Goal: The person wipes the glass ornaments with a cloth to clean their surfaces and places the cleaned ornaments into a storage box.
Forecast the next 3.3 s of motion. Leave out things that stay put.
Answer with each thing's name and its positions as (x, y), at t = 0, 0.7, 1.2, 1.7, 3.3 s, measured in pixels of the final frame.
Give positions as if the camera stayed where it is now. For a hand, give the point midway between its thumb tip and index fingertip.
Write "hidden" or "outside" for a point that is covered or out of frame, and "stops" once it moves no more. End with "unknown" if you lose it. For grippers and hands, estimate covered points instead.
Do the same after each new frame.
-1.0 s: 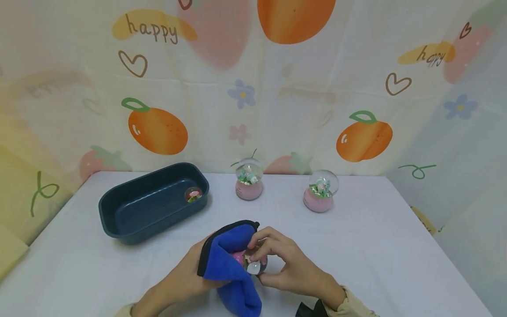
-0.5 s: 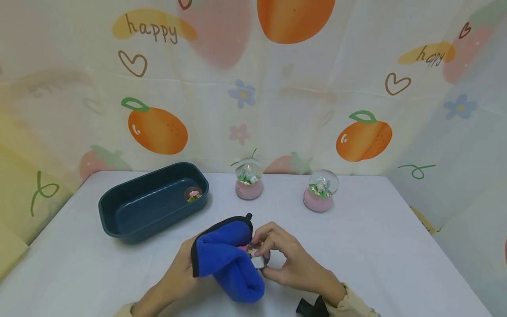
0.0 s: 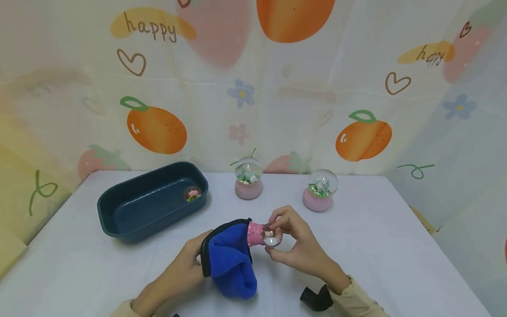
small snow globe with bright pink base: (264, 234) (256, 228) (229, 205) (207, 189) (178, 198)
left hand: (224, 250) (223, 252) (216, 247) (211, 252) (217, 250)
right hand: (265, 239) (254, 229) (227, 205) (204, 188) (169, 196)

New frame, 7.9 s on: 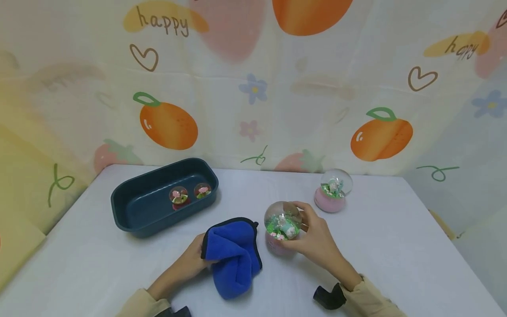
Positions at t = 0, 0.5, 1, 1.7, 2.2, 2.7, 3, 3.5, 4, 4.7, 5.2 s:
blue cloth with black trim: (232, 256) (233, 251) (233, 253) (237, 240) (235, 245) (241, 264) (239, 265) (237, 261) (239, 263) (240, 262) (233, 261)
large snow globe with pale pink base: (283, 228) (283, 234) (279, 240) (280, 239) (273, 250) (270, 255) (269, 257) (269, 258) (270, 255) (269, 255) (270, 260)
left hand: (224, 245) (226, 238) (229, 235) (224, 228) (222, 230) (239, 243) (236, 244) (234, 242) (233, 252) (240, 242) (226, 248)
right hand: (279, 222) (279, 229) (275, 235) (271, 237) (264, 255) (259, 258) (259, 261) (260, 260) (260, 259) (261, 258) (260, 263)

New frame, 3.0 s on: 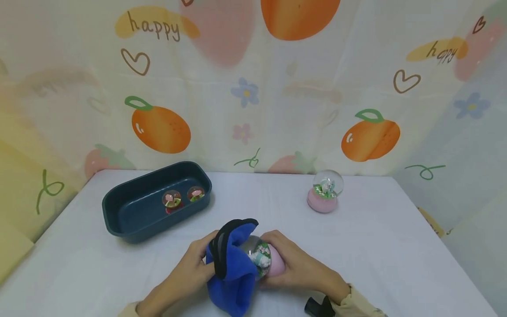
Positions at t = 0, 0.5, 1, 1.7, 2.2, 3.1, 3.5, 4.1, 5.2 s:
blue cloth with black trim: (233, 266) (230, 262) (233, 265) (234, 263) (227, 263) (231, 262) (229, 254) (225, 255) (223, 256)
left hand: (229, 245) (228, 244) (227, 253) (233, 244) (220, 250) (226, 251) (230, 244) (221, 239) (226, 248)
right hand: (253, 262) (254, 261) (254, 260) (254, 259) (254, 264) (258, 263) (257, 258) (258, 253) (259, 252)

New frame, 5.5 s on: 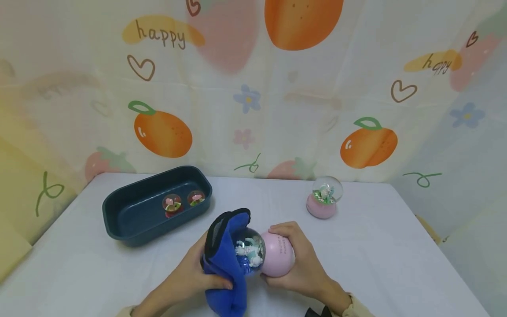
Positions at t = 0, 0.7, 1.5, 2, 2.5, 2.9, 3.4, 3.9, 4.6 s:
blue cloth with black trim: (224, 260) (226, 260) (228, 263) (228, 263) (229, 265) (230, 270) (227, 270) (226, 271) (230, 263)
large snow globe with pale pink base: (265, 253) (261, 250) (259, 250) (260, 250) (258, 255) (257, 262) (255, 267) (255, 269) (258, 256)
right hand: (260, 252) (261, 250) (260, 248) (260, 246) (260, 254) (253, 266) (253, 275) (253, 275) (259, 259)

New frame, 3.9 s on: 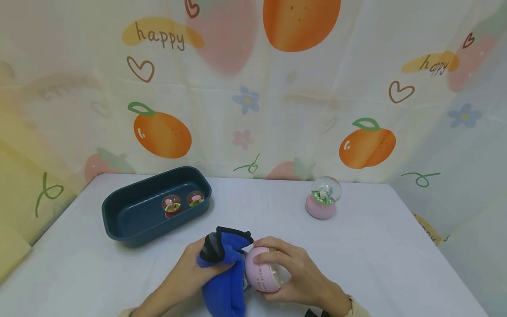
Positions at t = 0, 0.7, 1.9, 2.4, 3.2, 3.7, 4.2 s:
blue cloth with black trim: (225, 271) (229, 263) (224, 265) (226, 267) (225, 266) (223, 262) (224, 258)
large snow globe with pale pink base: (254, 269) (257, 256) (256, 266) (256, 270) (253, 277) (256, 265) (256, 255)
right hand: (253, 275) (258, 259) (254, 272) (252, 276) (250, 284) (256, 270) (257, 251)

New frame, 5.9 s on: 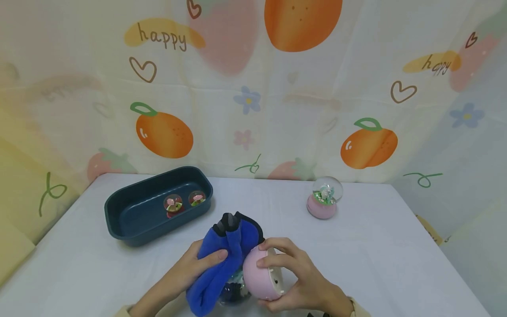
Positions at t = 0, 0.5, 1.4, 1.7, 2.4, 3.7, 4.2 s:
blue cloth with black trim: (223, 262) (222, 261) (232, 266) (228, 269) (228, 269) (224, 257) (223, 255)
large snow globe with pale pink base: (250, 277) (256, 264) (266, 260) (258, 273) (260, 275) (267, 250) (269, 254)
left hand: (224, 247) (226, 250) (236, 254) (231, 250) (235, 259) (227, 243) (221, 236)
right hand: (255, 281) (258, 266) (256, 256) (250, 270) (255, 281) (264, 246) (263, 243)

